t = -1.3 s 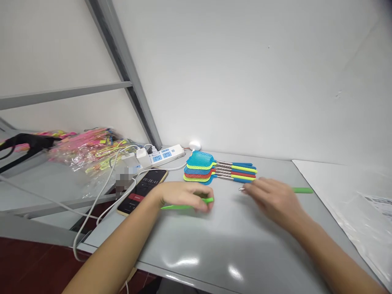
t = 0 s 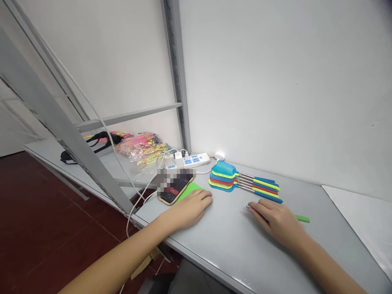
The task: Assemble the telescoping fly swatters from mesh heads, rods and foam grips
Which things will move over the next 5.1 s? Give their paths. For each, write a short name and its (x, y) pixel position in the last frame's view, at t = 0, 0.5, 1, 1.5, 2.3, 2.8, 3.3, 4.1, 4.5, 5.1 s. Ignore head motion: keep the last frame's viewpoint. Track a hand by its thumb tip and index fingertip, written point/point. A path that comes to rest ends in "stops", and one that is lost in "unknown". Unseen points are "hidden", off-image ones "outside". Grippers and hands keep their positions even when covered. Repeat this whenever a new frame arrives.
green foam grip: (301, 218) (306, 218) (299, 215) (273, 193) (273, 195) (263, 199) (267, 199) (265, 204) (261, 206) (254, 210)
metal telescoping rod: (249, 207) (256, 198) (249, 198) (250, 187) (255, 194) hidden hidden hidden hidden hidden
left hand: (203, 207)/(213, 207) (261, 213)/(257, 199) (254, 199)/(248, 202) (241, 179)/(235, 190) (252, 195)/(251, 195) (252, 204)/(249, 207) (251, 204)/(246, 209) (255, 209)/(247, 210) (252, 221)/(251, 223) (248, 217)/(241, 216)
right hand: (254, 211)/(249, 208) (262, 207)/(255, 202) (256, 206)/(253, 203) (272, 197)/(274, 198) (270, 200)/(272, 200) (268, 199)/(272, 207) (266, 196)/(277, 211) (262, 207)/(267, 218) (263, 217)/(266, 235) (256, 216)/(267, 229)

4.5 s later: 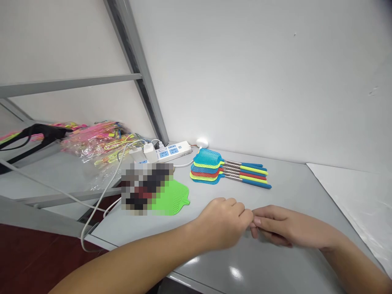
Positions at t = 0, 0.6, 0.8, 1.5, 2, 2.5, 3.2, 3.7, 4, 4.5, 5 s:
green foam grip: (250, 205) (244, 209) (246, 218) (271, 263) (254, 209) (249, 214) stops
metal telescoping rod: hidden hidden hidden outside (252, 184) (243, 196) (235, 199) (241, 192) (239, 194) (240, 195) (241, 201)
left hand: (240, 219)/(240, 222) (236, 216)/(228, 215) (238, 229)/(227, 227) outside (241, 193)/(238, 202) (236, 196)/(239, 198) (224, 197)/(228, 198) (233, 188)/(234, 187) (230, 185)/(228, 193) (239, 193)/(239, 184) (249, 223)/(246, 209)
right hand: (254, 216)/(258, 237) (245, 215)/(258, 227) (246, 228)/(260, 239) (295, 290)/(296, 272) (271, 220)/(260, 209) (244, 219)/(244, 192) (241, 212)/(244, 203) (248, 201)/(252, 205) (252, 202)/(251, 205) (247, 201)/(244, 201) (252, 203)/(244, 199)

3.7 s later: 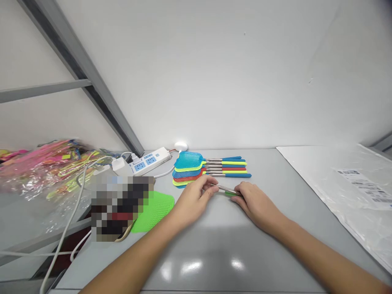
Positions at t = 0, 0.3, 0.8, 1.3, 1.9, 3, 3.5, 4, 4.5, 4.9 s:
metal telescoping rod: (225, 189) (224, 191) (224, 192) (227, 198) (240, 203) stops
blue mesh swatter head: (189, 160) (189, 160) (189, 160) (189, 160) (189, 160) (201, 158) (233, 244) (207, 275) (159, 237) (147, 219)
blue foam grip: (232, 158) (232, 158) (232, 158) (232, 158) (232, 158) hidden (362, 226) (290, 205) (238, 190) (217, 190)
metal telescoping rod: (214, 160) (214, 160) (214, 160) (214, 160) (214, 160) hidden (278, 237) outside (197, 241) (175, 230)
left hand: (217, 187)/(218, 186) (214, 185)/(213, 193) (222, 191)/(221, 182) (238, 216)/(233, 204) (233, 211)/(233, 202) (205, 194)/(202, 176) (223, 244)/(219, 259) (192, 286)/(206, 265) (144, 248)/(144, 226) (150, 260)/(159, 242)
right hand: (234, 196)/(237, 199) (237, 195)/(237, 199) (232, 196)/(230, 196) (237, 196)/(230, 194) (238, 183)/(233, 184) (227, 166)/(226, 166) (292, 239)/(270, 231) outside (193, 227)/(191, 229) (181, 216)/(175, 218)

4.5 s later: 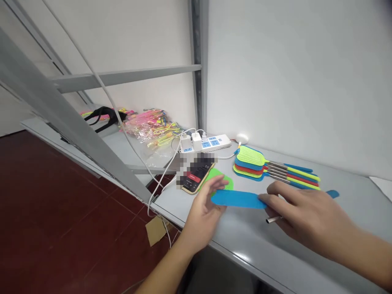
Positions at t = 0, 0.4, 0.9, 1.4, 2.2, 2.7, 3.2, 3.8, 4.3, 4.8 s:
blue mesh swatter head: (239, 199) (219, 183) (219, 182) (225, 186) stops
blue foam grip: (331, 194) (284, 187) (296, 203) (296, 204) hidden hidden hidden (391, 283) (320, 217) (348, 230)
metal telescoping rod: (274, 219) (235, 202) (237, 190) (239, 193) outside outside outside outside outside hidden
left hand: (226, 201)/(225, 186) (223, 213)/(235, 204) (226, 208)/(228, 200) (229, 210)/(230, 200) (377, 252)/(364, 252) outside outside outside (338, 237)/(320, 242) (339, 232)/(334, 226)
right hand: (272, 206)/(264, 206) (243, 194)/(235, 193) (235, 195)/(241, 190) (242, 196)/(246, 196) outside outside outside outside outside (367, 243)/(369, 261)

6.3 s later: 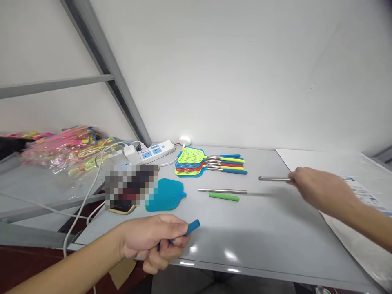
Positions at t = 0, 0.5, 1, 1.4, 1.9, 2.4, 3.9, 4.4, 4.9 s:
blue foam grip: (189, 229) (227, 215) (232, 207) (225, 201) stops
metal telescoping rod: (277, 179) (253, 182) (260, 181) (299, 199) (277, 178) (268, 174) (225, 190) (226, 192) (224, 188)
left hand: (199, 225)/(184, 244) (230, 219)/(235, 216) (222, 211)/(231, 210) (228, 208)/(226, 202) (227, 203)/(226, 199) (226, 203)/(226, 199) (221, 204)/(228, 192) (221, 203)/(228, 192) (218, 196)/(223, 187)
right hand: (285, 185)/(285, 189) (265, 188)/(261, 188) (269, 189)/(261, 178) (293, 190)/(280, 189) (273, 176)/(271, 184) (265, 174)/(264, 181) (229, 187)/(224, 190) (233, 195)/(226, 192) (236, 190)/(231, 186)

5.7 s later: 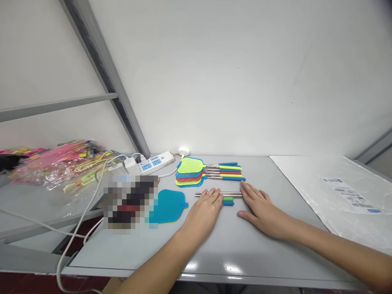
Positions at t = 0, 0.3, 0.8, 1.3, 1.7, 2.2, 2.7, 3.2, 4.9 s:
yellow mesh swatter head: (190, 166) (190, 166) (190, 166) (191, 153) (199, 233) (163, 237) (164, 217) (167, 207) (162, 213)
metal rod with yellow grip: (224, 167) (224, 167) (211, 168) (232, 164) (233, 226) (275, 209) (219, 204) (209, 194) (224, 201)
left hand: (219, 205)/(224, 196) (222, 205)/(225, 196) (227, 208)/(227, 197) (201, 193)/(204, 180) (194, 251)/(187, 228) (140, 228)/(154, 214) (138, 238)/(140, 227) (169, 230)/(171, 211) (174, 231)/(172, 214)
right hand: (240, 211)/(239, 189) (237, 179)/(233, 177) (210, 166)/(209, 168) (214, 162)/(213, 163) (231, 227)/(236, 241) (243, 214)/(236, 209) (198, 213)/(178, 211) (193, 201)/(174, 204) (196, 212)/(200, 211)

